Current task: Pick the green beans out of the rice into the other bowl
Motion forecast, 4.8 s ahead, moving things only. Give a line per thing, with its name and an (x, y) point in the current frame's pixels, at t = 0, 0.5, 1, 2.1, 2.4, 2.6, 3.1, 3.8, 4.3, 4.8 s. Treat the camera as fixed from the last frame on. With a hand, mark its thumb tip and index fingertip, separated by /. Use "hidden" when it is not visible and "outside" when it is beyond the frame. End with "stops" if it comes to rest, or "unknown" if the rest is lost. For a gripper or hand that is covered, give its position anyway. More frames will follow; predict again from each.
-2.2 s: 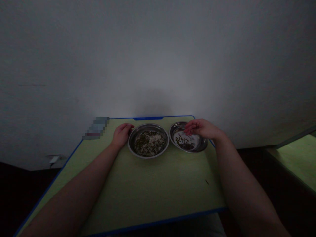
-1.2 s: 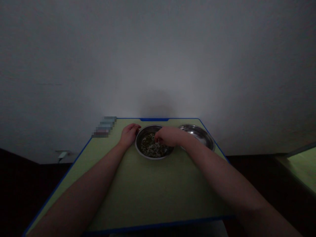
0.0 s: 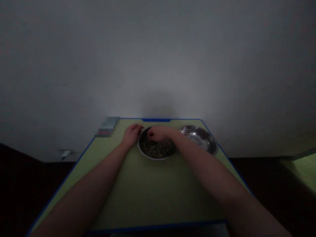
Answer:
pinch of green mung beans: (149, 138) (150, 138) (152, 137) (193, 138) (193, 138) hidden hidden hidden hidden hidden
right hand: (151, 139)/(150, 141) (152, 138)/(150, 141) (155, 138)/(154, 141) (196, 139)/(194, 139) (195, 138)/(193, 140) (195, 137)/(193, 140) (187, 135)/(185, 135) (150, 143)/(145, 144) (149, 142)/(148, 143) (152, 142)/(152, 141)

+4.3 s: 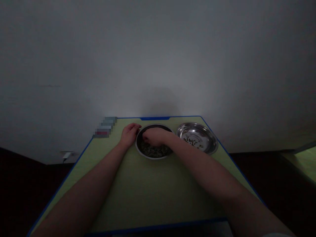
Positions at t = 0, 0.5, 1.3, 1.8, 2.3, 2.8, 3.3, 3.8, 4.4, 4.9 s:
pinch of green mung beans: (145, 141) (149, 140) (168, 136) (191, 135) hidden hidden hidden hidden hidden hidden
pinch of green mung beans: hidden hidden hidden hidden hidden hidden hidden (145, 138) (147, 137) (190, 129)
right hand: (147, 141)/(146, 142) (150, 141)/(150, 140) (170, 137)/(167, 136) (192, 136)/(190, 136) (194, 137)/(192, 139) (176, 136)/(173, 137) (148, 141)/(149, 139) (148, 140)/(148, 139) (149, 136)/(149, 136) (189, 127)/(190, 133)

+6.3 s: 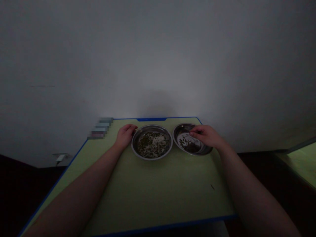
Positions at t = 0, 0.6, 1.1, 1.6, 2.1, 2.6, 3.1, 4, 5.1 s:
pinch of green mung beans: hidden hidden hidden (141, 139) (147, 139) (180, 136) (188, 134) hidden hidden
right hand: (191, 134)/(190, 136) (184, 132)/(183, 133) (146, 141)/(146, 140) (141, 139)/(142, 140) (151, 139)/(147, 140) (181, 137)/(180, 137) (189, 136)/(187, 135) (146, 137)/(144, 138) (146, 134)/(147, 136)

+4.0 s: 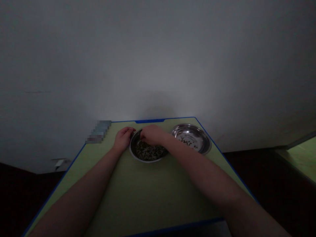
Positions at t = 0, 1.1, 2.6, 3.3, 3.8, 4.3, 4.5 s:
pinch of green mung beans: (141, 140) (144, 136) (187, 134) hidden hidden hidden hidden
right hand: (144, 139)/(143, 140) (144, 136)/(145, 138) (188, 130)/(187, 136) (164, 138)/(163, 139) (143, 145)/(142, 143) (147, 140)/(147, 141) (151, 139)/(150, 141)

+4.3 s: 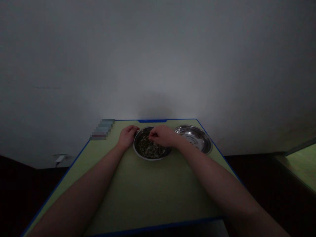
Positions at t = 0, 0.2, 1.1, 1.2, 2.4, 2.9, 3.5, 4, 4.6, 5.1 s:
pinch of green mung beans: (150, 139) (152, 138) (190, 136) (190, 136) hidden hidden hidden hidden hidden hidden
pinch of green mung beans: hidden hidden hidden hidden hidden hidden (144, 141) (150, 139) (188, 131) hidden
right hand: (150, 139)/(149, 140) (154, 138)/(153, 140) (190, 133)/(191, 138) (190, 133)/(191, 138) (193, 134)/(193, 135) (148, 143)/(150, 142) (144, 141)/(145, 142) (154, 140)/(150, 140) (190, 130)/(189, 134) (192, 132)/(192, 134)

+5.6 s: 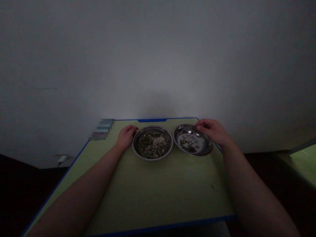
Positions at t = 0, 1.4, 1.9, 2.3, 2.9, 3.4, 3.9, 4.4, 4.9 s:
pinch of green mung beans: hidden (146, 138) (152, 136) (170, 136) (189, 134) hidden hidden hidden hidden
right hand: (196, 128)/(196, 128) (148, 139)/(147, 140) (156, 137)/(152, 137) (171, 135)/(171, 136) (189, 134)/(189, 134) (190, 135)/(191, 133) (177, 134)/(178, 135) (150, 141)/(146, 141) (148, 138)/(147, 140)

